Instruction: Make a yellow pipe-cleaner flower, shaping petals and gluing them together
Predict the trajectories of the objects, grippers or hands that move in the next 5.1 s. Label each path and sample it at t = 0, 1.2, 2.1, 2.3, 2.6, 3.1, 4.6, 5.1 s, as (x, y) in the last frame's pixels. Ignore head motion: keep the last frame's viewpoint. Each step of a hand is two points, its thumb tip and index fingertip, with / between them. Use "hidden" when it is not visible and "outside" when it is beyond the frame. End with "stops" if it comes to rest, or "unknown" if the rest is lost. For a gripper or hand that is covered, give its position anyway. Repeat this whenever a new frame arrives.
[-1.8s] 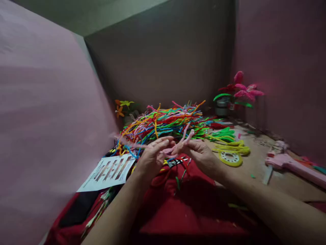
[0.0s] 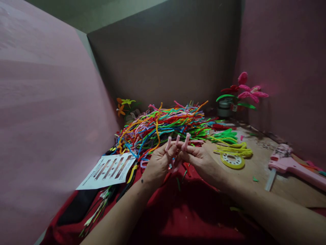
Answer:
light pink pipe cleaners: (176, 154) (187, 160) (159, 145) (173, 149) (174, 163) (195, 147) (201, 146) (203, 150)
left hand: (179, 147)/(187, 146) (148, 136)/(141, 151) (137, 105)/(132, 111) (154, 103)/(152, 110) (150, 95)/(162, 103) (147, 112)/(143, 118) (200, 135)/(193, 140) (206, 150)/(206, 152)
right hand: (179, 152)/(168, 149) (241, 139)/(243, 161) (214, 141)/(205, 142) (170, 154)/(168, 162) (174, 172)/(182, 187) (190, 146)/(185, 150) (200, 151)/(192, 155) (202, 153)/(197, 158)

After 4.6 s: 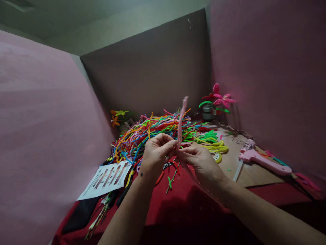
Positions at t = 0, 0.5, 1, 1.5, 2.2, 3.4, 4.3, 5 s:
light pink pipe cleaners: (178, 148) (180, 151) (175, 147) (173, 151) (174, 151) (176, 151) (176, 137) (171, 146)
left hand: (177, 141)/(174, 144) (183, 151)/(183, 153) (176, 146)/(175, 148) (175, 151)/(173, 153) (173, 149)/(171, 151) (179, 148)/(181, 152) (163, 134)/(164, 135) (174, 150)/(173, 155)
right hand: (176, 152)/(172, 156) (179, 154)/(175, 158) (175, 149)/(169, 150) (175, 153)/(169, 152) (176, 151)/(178, 156) (178, 159)/(174, 166) (175, 134)/(175, 132) (180, 142)/(178, 145)

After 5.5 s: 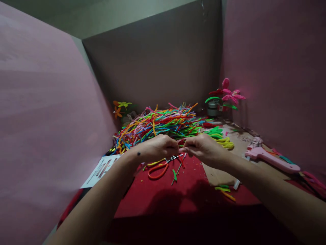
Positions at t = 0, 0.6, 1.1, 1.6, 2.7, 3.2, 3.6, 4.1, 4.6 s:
light pink pipe cleaners: (181, 149) (180, 132) (178, 139) (179, 139) (181, 139) (180, 140) (181, 139) (180, 139) (181, 143)
left hand: (179, 153)/(175, 162) (170, 134)/(172, 132) (177, 133)/(178, 139) (179, 135)/(177, 140) (180, 141)/(184, 141) (182, 138)/(181, 143) (182, 139)/(181, 142) (181, 140)/(181, 142) (179, 144)/(185, 143)
right hand: (181, 149)/(185, 157) (180, 133)/(181, 135) (179, 141)/(178, 144) (181, 142)/(180, 144) (181, 139)/(182, 143) (182, 140)/(181, 144) (181, 139)/(181, 144) (182, 140)/(183, 143) (184, 143)/(188, 144)

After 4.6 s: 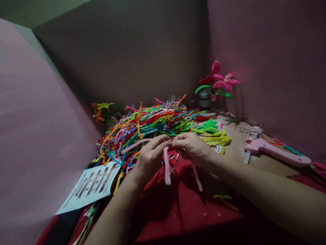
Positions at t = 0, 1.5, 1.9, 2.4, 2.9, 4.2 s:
left hand: (167, 149)/(174, 146) (160, 146)/(158, 138) (167, 153)/(166, 156) (166, 150)/(165, 154) (166, 147)/(169, 147) (158, 147)/(158, 154)
right hand: (173, 146)/(177, 147) (170, 143)/(174, 148) (169, 152)/(174, 153) (170, 153)/(168, 157) (169, 145)/(173, 154) (165, 162)/(175, 170)

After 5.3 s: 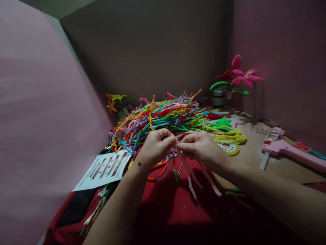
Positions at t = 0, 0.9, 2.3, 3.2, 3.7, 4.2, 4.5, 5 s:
light pink pipe cleaners: (185, 160) (193, 158) (194, 159) (181, 148) (190, 151) (187, 150) (188, 151) (188, 153)
left hand: (177, 139)/(174, 143) (183, 135)/(181, 139) (177, 133)/(178, 137) (178, 131)/(173, 139) (184, 136)/(179, 144) (176, 131)/(174, 136) (176, 131)/(173, 131) (175, 132)/(170, 136)

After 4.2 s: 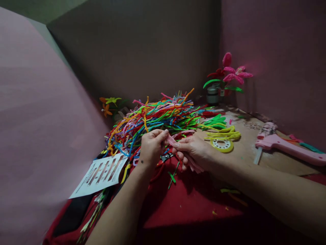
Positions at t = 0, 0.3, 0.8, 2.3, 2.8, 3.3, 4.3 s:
light pink pipe cleaners: (181, 150) (182, 151) (182, 154) (175, 146) (175, 147) (171, 142) (173, 143)
left hand: (170, 132)/(168, 138) (169, 132)/(167, 133) (168, 133)/(164, 137) (161, 126)/(168, 130) (164, 127)/(164, 134) (175, 136)/(172, 145) (161, 129)/(156, 124)
right hand: (172, 143)/(175, 153) (173, 145)/(174, 153) (173, 149)/(174, 156) stops

